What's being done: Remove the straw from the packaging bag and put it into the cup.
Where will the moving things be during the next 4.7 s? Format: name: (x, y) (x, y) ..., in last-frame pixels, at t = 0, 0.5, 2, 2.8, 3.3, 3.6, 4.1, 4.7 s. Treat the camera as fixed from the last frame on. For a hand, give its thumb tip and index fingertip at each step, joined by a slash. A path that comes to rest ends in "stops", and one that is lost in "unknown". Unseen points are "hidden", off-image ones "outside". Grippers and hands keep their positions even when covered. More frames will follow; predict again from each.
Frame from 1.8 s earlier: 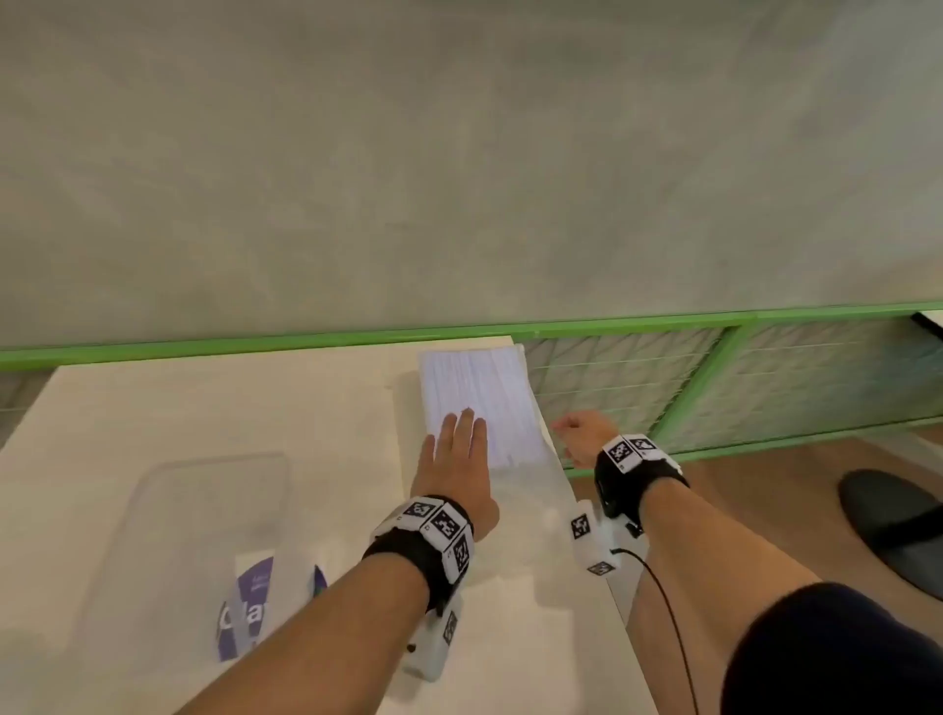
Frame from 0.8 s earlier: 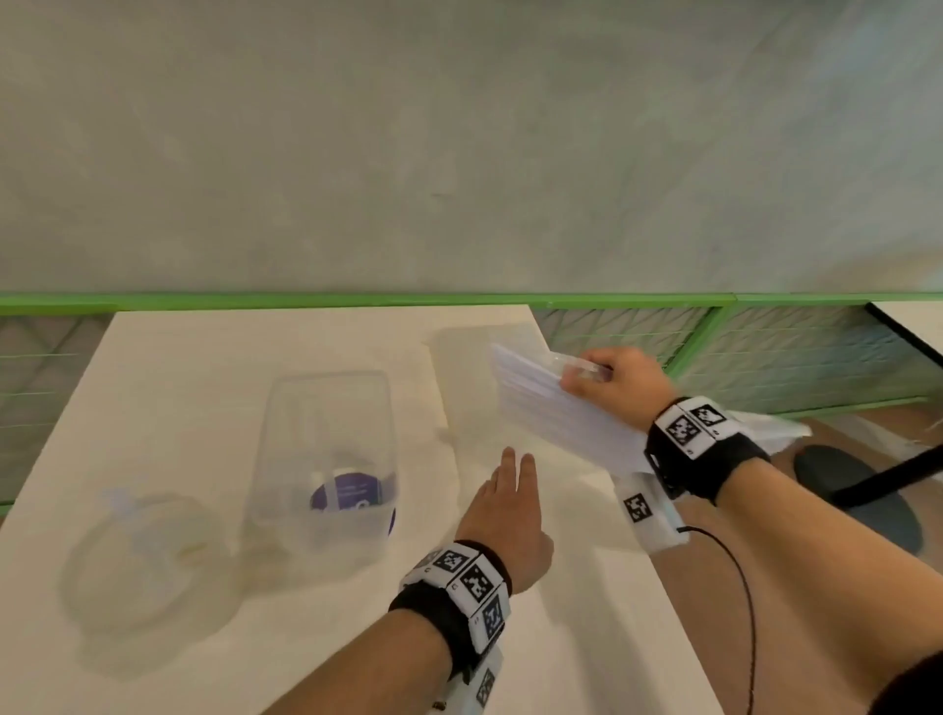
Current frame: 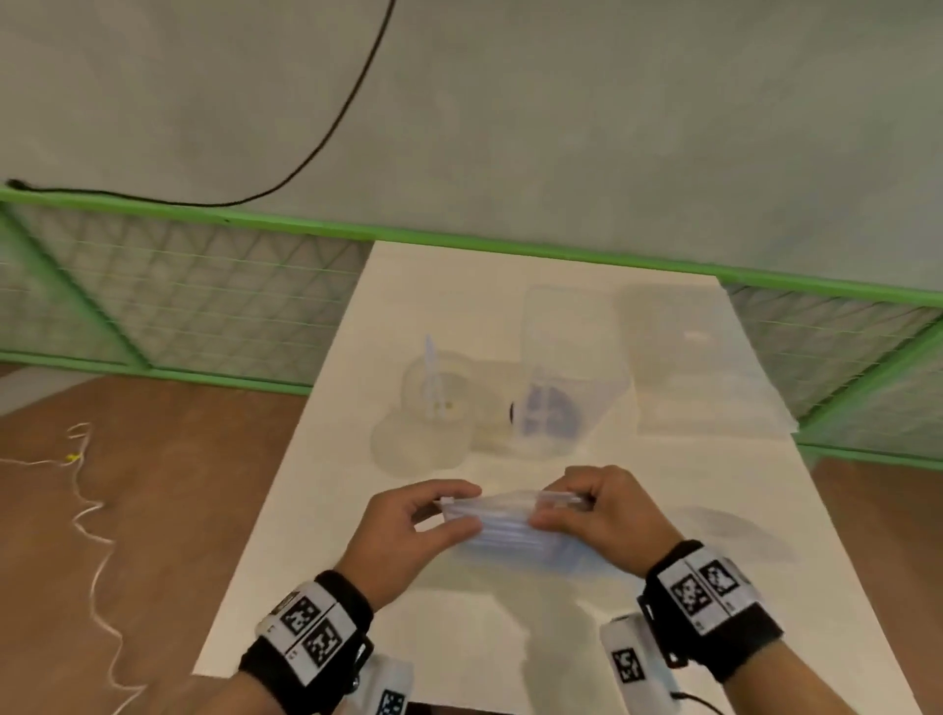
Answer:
clear plastic bag of straws: (528, 537) (500, 549) (512, 514) (519, 515) (523, 509) (529, 503) (533, 515) (550, 509)
left hand: (479, 524)/(479, 499) (463, 533)/(464, 525) (381, 476)/(386, 477) (439, 485)/(424, 501) (452, 485)/(425, 493) (423, 512)/(458, 529) (436, 505)/(467, 497) (433, 550)/(446, 457)
right hand: (532, 521)/(544, 518) (510, 534)/(514, 521) (674, 495)/(677, 489) (618, 485)/(609, 483) (625, 511)/(629, 458) (655, 528)/(619, 471) (628, 508)/(601, 459) (657, 545)/(622, 457)

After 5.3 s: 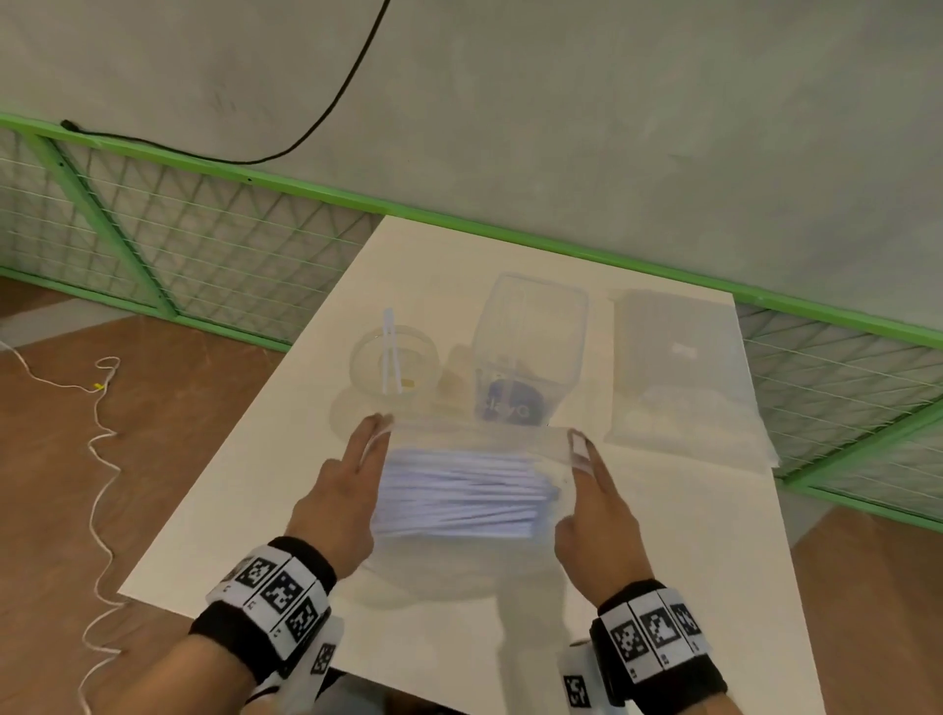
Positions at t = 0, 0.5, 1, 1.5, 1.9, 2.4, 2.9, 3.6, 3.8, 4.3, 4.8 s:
clear plastic bag of straws: (469, 498) (453, 512) (458, 502) (453, 511) (449, 512) (447, 511) (445, 511) (449, 506) (448, 505) (423, 511) (426, 513)
bunch of white wrapped straws: hidden hidden hidden hidden hidden hidden (412, 536) (415, 540) (414, 537) (449, 495) (452, 490)
left hand: (343, 525)/(381, 426) (348, 515)/(389, 441) (364, 525)/(389, 427) (364, 537)/(379, 433) (359, 537)/(379, 433) (357, 540)/(378, 434) (358, 539)/(379, 433) (355, 535)/(377, 431) stops
right hand: (578, 529)/(562, 444) (548, 544)/(529, 472) (429, 537)/(409, 471) (419, 526)/(406, 473) (418, 518)/(410, 501) (425, 569)/(419, 541) (414, 537)/(416, 509) (418, 540)/(419, 527) (411, 541)/(421, 528) (418, 481)/(454, 507) (417, 465)/(427, 477)

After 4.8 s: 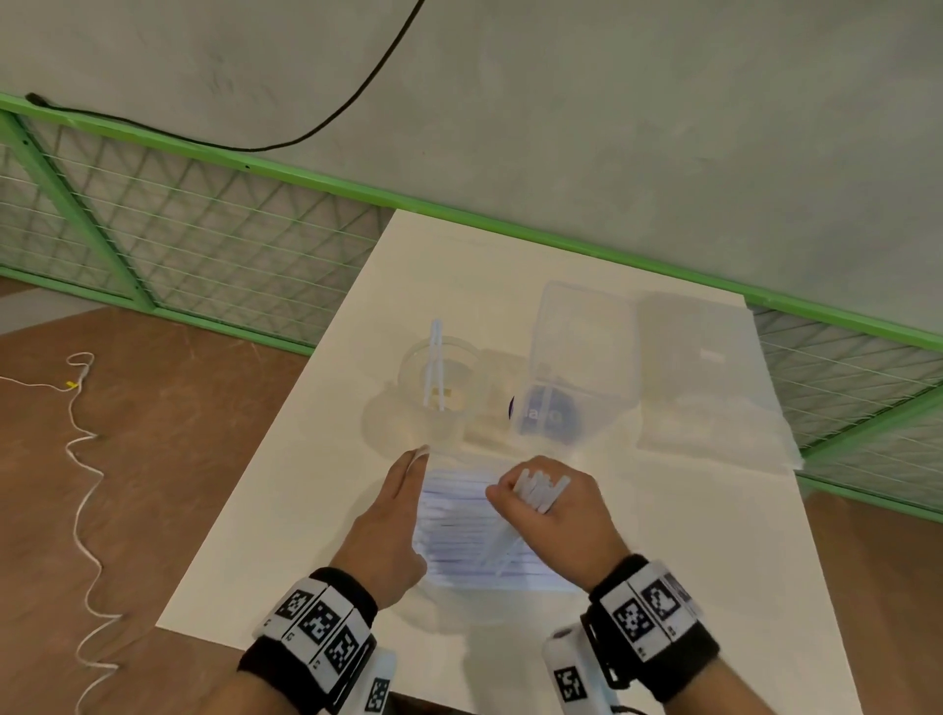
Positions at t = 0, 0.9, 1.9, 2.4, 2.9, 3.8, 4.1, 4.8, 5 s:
bunch of white wrapped straws: (525, 513) (438, 367) (438, 367) (438, 367) (438, 367) (438, 367) hidden hidden hidden
bunch of white wrapped straws: hidden hidden hidden (465, 524) (566, 500) (475, 299) (433, 361) hidden hidden
right hand: (492, 489)/(504, 502) (422, 327)/(480, 281) (485, 592)/(471, 554) (474, 526)/(467, 509) (533, 468)/(540, 500) (445, 286)/(457, 295) (430, 315)/(476, 268) (470, 559)/(446, 542) (487, 633)/(469, 603)

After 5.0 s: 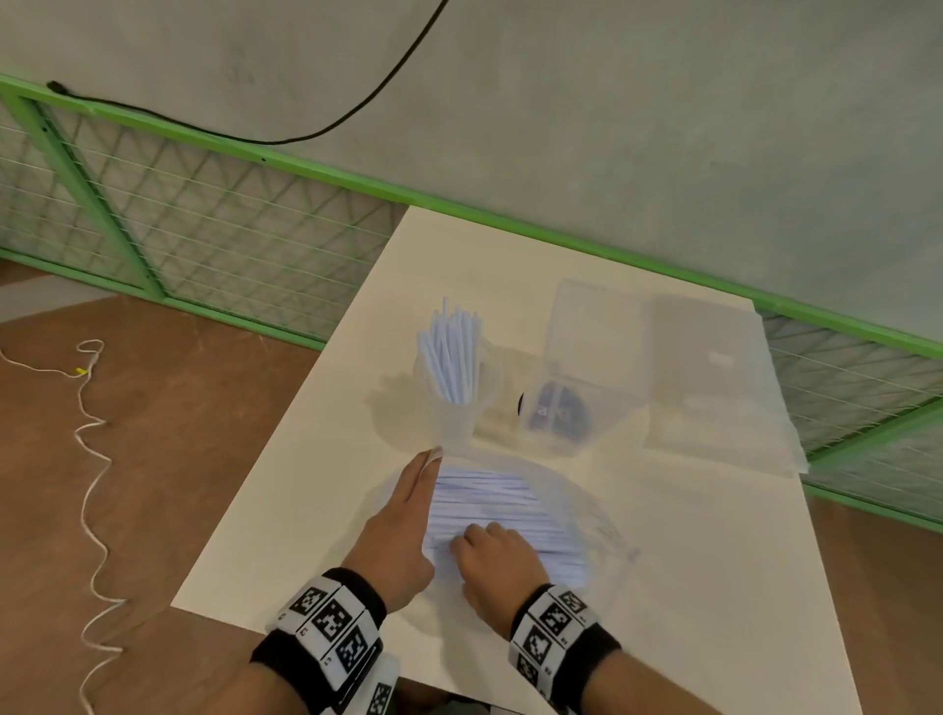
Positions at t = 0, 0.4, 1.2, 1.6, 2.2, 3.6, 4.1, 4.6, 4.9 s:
clear plastic bag of straws: (510, 523) (509, 526) (503, 518) (500, 520) (487, 518) (466, 515) stops
bunch of white wrapped straws: hidden hidden hidden hidden (490, 534) (450, 348) hidden hidden hidden
left hand: (422, 554)/(439, 447) (420, 556)/(437, 449) (414, 548)/(429, 437) (408, 554)/(426, 444) (401, 557)/(415, 445) (385, 542)/(408, 435) stops
right hand: (495, 623)/(477, 593) (489, 625)/(480, 603) (472, 569)/(471, 565) (479, 617)/(477, 598) (466, 534)/(476, 543) (415, 388)/(482, 301) (413, 345)/(405, 290) (441, 317)/(442, 315) (421, 344)/(428, 329)

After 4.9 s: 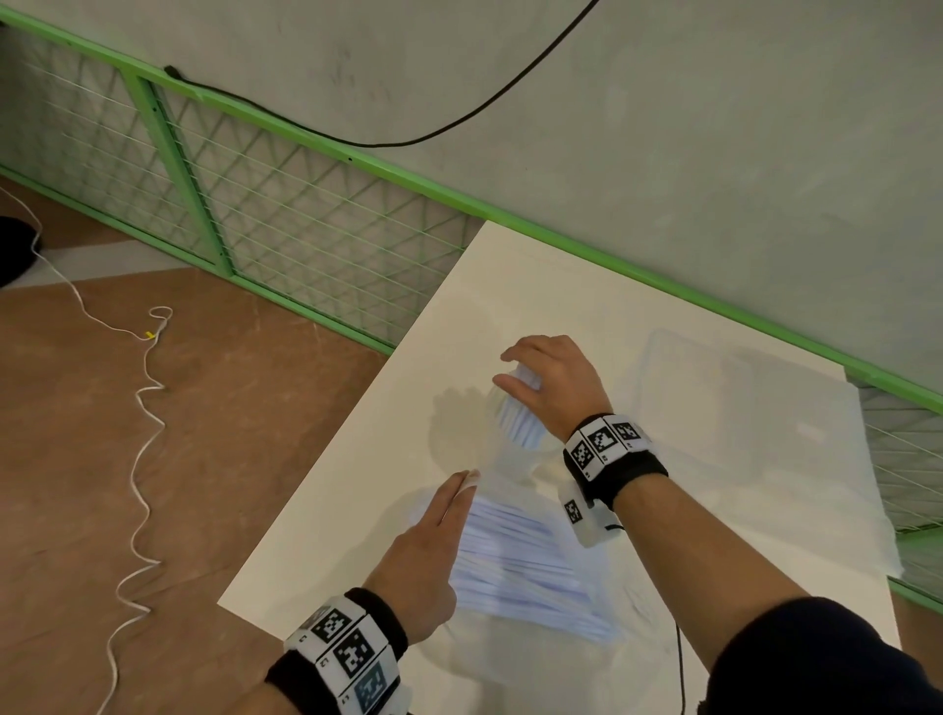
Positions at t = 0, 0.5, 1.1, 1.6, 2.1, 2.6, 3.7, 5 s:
clear plastic bag of straws: (530, 568) (532, 569) (566, 567) (569, 580) (570, 591) (568, 591) (551, 582) (554, 572)
left hand: (437, 580)/(471, 474) (436, 580)/(473, 475) (491, 590)/(529, 481) (479, 595)/(519, 487) (481, 602)/(516, 490) (483, 606)/(516, 489) (465, 593)/(501, 481) (464, 600)/(499, 487)
right hand: (498, 377)/(506, 362) (511, 351)/(513, 348) (529, 633)/(520, 582) (549, 686)/(545, 656) (547, 692)/(544, 666) (541, 642)/(539, 641) (635, 416)/(638, 426) (507, 567)/(484, 557)

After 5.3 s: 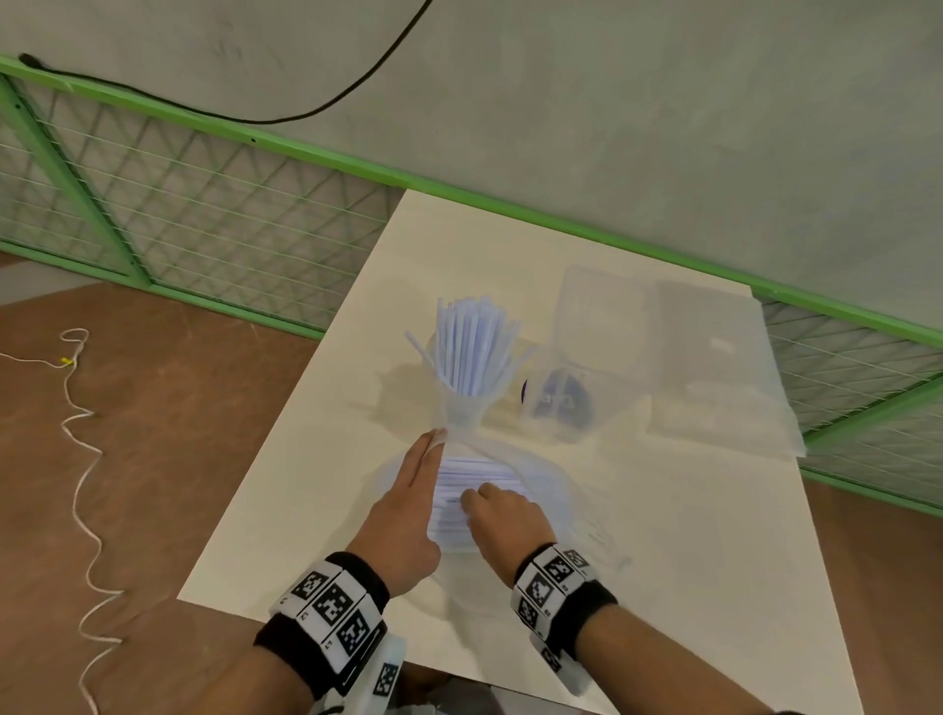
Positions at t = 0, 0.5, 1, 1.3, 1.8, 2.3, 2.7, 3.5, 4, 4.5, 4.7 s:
clear plastic bag of straws: (495, 501) (501, 505) (503, 505) (502, 504) (504, 511) (492, 501) (489, 506) (496, 513) (492, 512) (478, 509) (475, 509)
bunch of white wrapped straws: hidden hidden hidden hidden hidden (521, 514) (537, 520) (539, 274) (470, 341) hidden hidden
right hand: (481, 512)/(470, 498) (502, 600)/(489, 569) (501, 606)/(489, 579) (490, 543)/(481, 536) (486, 555)/(484, 548) (491, 512)/(508, 541) (507, 526)/(527, 534) (513, 251)/(522, 263) (475, 294)/(500, 255) (450, 383)/(488, 315) (434, 361)/(488, 278)

